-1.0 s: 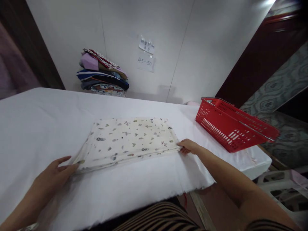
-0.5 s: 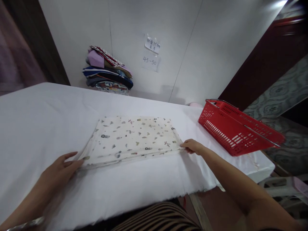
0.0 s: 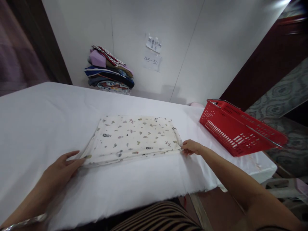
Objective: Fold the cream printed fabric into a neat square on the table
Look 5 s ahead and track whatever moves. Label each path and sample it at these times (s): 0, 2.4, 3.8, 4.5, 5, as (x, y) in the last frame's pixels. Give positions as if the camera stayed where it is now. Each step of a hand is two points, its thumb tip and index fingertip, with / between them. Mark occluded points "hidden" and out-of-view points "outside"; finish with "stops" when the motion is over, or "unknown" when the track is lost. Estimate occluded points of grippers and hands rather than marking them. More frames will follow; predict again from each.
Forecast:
cream printed fabric: (136, 137) (142, 145) (139, 146) (141, 146) (142, 144)
left hand: (87, 156)/(80, 152) (75, 185)/(78, 171) (125, 131)/(119, 123) (102, 140)/(94, 136) (97, 154)/(90, 158)
right hand: (181, 150)/(183, 149) (172, 154)/(168, 145) (144, 129)/(146, 122) (140, 142)/(141, 134) (139, 152)/(139, 141)

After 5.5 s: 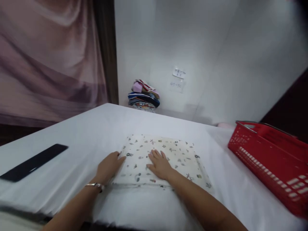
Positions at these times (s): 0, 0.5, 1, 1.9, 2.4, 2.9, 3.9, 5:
left hand: (124, 156)/(120, 157) (135, 160)/(132, 151) (140, 153)/(138, 145) stops
right hand: (148, 166)/(148, 155) (187, 165)/(185, 159) (194, 149)/(193, 149) (195, 148)/(195, 150) (194, 149)/(194, 150) (196, 150)/(196, 153) (196, 151)/(198, 152) (196, 152)/(196, 153)

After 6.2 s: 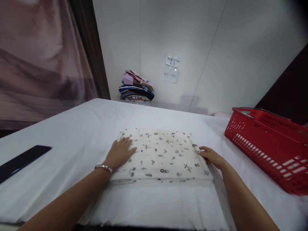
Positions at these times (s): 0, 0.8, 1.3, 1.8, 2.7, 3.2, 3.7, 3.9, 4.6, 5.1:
cream printed fabric: (157, 153) (154, 152) (155, 153) (154, 153) (152, 154) (157, 159) (156, 160) (155, 157) (156, 160) (154, 158)
left hand: (135, 149)/(133, 141) (135, 148)/(133, 141) (136, 148)/(133, 141) (125, 152)/(124, 145) (114, 159)/(107, 150) (110, 168)/(104, 159) (113, 161)/(108, 159) (119, 147)/(115, 147) (129, 138)/(125, 135) (141, 138)/(139, 131)
right hand: (197, 151)/(197, 150) (206, 165)/(207, 167) (208, 170)/(209, 170) (211, 174)/(214, 179) (209, 176)/(213, 181) (207, 176)/(212, 180) unknown

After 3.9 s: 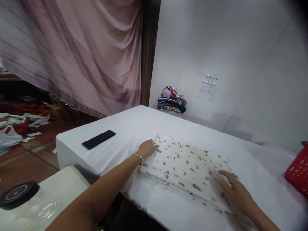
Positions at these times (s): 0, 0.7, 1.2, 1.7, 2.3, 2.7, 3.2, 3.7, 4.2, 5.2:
cream printed fabric: (187, 167) (186, 170) (184, 167) (183, 165) (184, 164) (185, 165) (187, 165) (188, 165) (191, 164) (190, 161)
left hand: (158, 146)/(153, 145) (165, 141)/(162, 137) (175, 144)/(172, 137) (174, 144)/(172, 136) (174, 143)/(172, 136) (174, 143)/(172, 137) (177, 143)/(174, 137) unknown
right hand: (220, 179)/(219, 171) (195, 153)/(197, 148) (184, 147)/(186, 142) (200, 152)/(202, 146) (225, 157)/(225, 154) (219, 154)/(222, 157) (225, 152)/(226, 150) (219, 152)/(222, 146) (197, 158)/(197, 151) (177, 161)/(177, 152)

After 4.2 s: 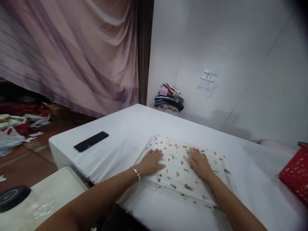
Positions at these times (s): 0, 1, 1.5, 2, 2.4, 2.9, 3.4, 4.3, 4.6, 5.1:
cream printed fabric: (182, 166) (181, 164) (196, 169) (208, 171) (207, 172) (210, 174) (212, 173) (213, 174) (213, 173) (210, 175)
left hand: (165, 164)/(165, 155) (152, 150)/(149, 154) (188, 144)/(185, 145) (227, 181)/(221, 172) (202, 164)/(199, 156) (205, 172)/(202, 164) (207, 175)/(205, 169) (210, 184)/(207, 178) (210, 184)/(208, 178) (206, 173)/(205, 163)
right hand: (190, 160)/(190, 152) (168, 163)/(170, 154) (192, 147)/(186, 144) unknown

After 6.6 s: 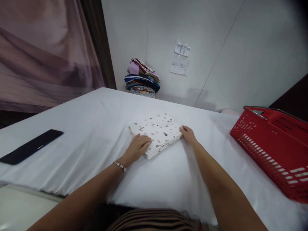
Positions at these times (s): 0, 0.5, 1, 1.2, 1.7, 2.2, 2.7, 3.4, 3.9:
left hand: (149, 144)/(152, 142) (145, 151)/(149, 147) (146, 150)/(150, 151) (146, 152)/(149, 153) (145, 155)/(151, 151) (145, 155)/(152, 150) (147, 156)/(151, 150) (147, 155)/(149, 156) (148, 155)/(150, 156)
right hand: (181, 129)/(180, 127) (156, 148)/(152, 147) (154, 150)/(150, 150) (154, 153)/(150, 153) (153, 152)/(150, 152) (155, 151)/(151, 152) (156, 152)/(152, 152) (154, 154)/(150, 154) (153, 152)/(150, 153)

